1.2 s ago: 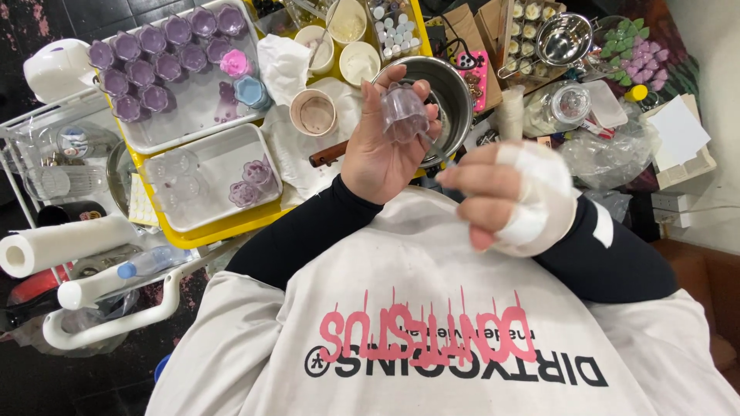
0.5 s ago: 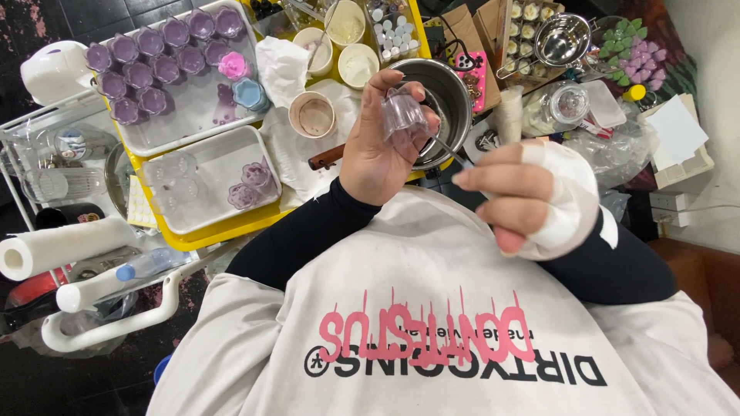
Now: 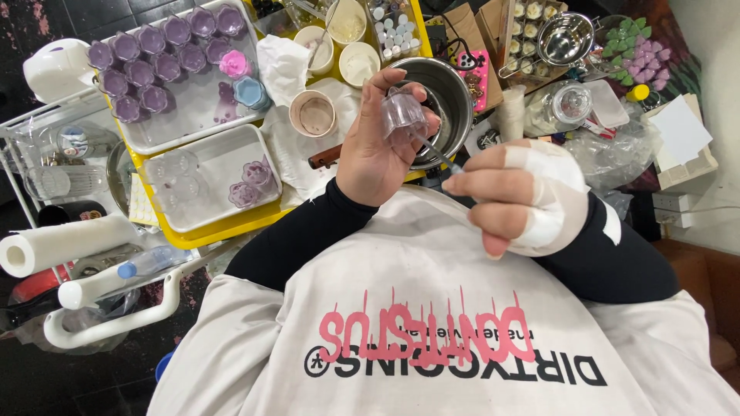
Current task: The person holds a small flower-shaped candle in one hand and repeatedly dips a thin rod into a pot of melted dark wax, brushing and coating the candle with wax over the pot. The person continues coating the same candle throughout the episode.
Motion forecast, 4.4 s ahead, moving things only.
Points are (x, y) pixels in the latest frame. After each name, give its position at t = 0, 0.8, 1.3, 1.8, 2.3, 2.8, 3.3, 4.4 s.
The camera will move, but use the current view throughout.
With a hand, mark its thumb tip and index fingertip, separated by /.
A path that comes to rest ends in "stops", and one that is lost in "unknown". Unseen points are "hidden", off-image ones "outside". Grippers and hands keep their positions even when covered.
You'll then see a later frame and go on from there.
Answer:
translucent purple flower-shaped candle cup: (404, 117) (414, 116) (417, 115) (393, 106) (376, 116) (384, 121) (392, 125) (392, 128)
thin metal rod with pale handle: (450, 164) (451, 160) (450, 166) (464, 147) (469, 130) (494, 146) (442, 185) (438, 172)
left hand: (365, 92)/(398, 78) (406, 93)/(416, 95) (418, 93)/(420, 97) (374, 77)/(387, 79) (352, 88)/(366, 94) (352, 81)/(389, 94) (364, 88)/(391, 100) (360, 92)/(387, 102)
right hand: (464, 251)/(477, 215) (458, 233)/(477, 205) (460, 233)/(478, 211) (498, 186)/(494, 177) (537, 130)/(515, 145) (642, 159)/(575, 151) (484, 279)/(486, 231) (478, 246)/(476, 210)

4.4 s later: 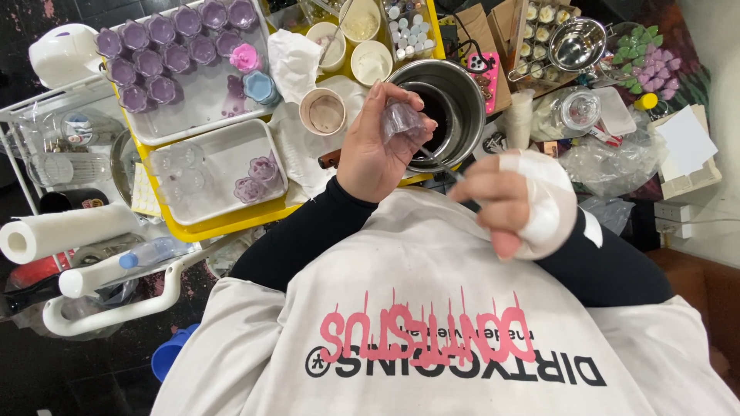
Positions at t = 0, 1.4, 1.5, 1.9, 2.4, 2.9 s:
thin metal rod with pale handle: (451, 172) (459, 192) (464, 182) (466, 195) (433, 177) (444, 170)
left hand: (372, 88)/(399, 99) (390, 98)/(408, 94) (393, 100)/(409, 95) (394, 103)/(408, 99) (386, 95)/(406, 101) (387, 93)/(416, 111)
right hand: (489, 249)/(488, 213) (504, 282)/(501, 236) (504, 272)/(500, 226) (514, 293)/(509, 242) (441, 255)/(456, 220) (454, 253)/(466, 216)

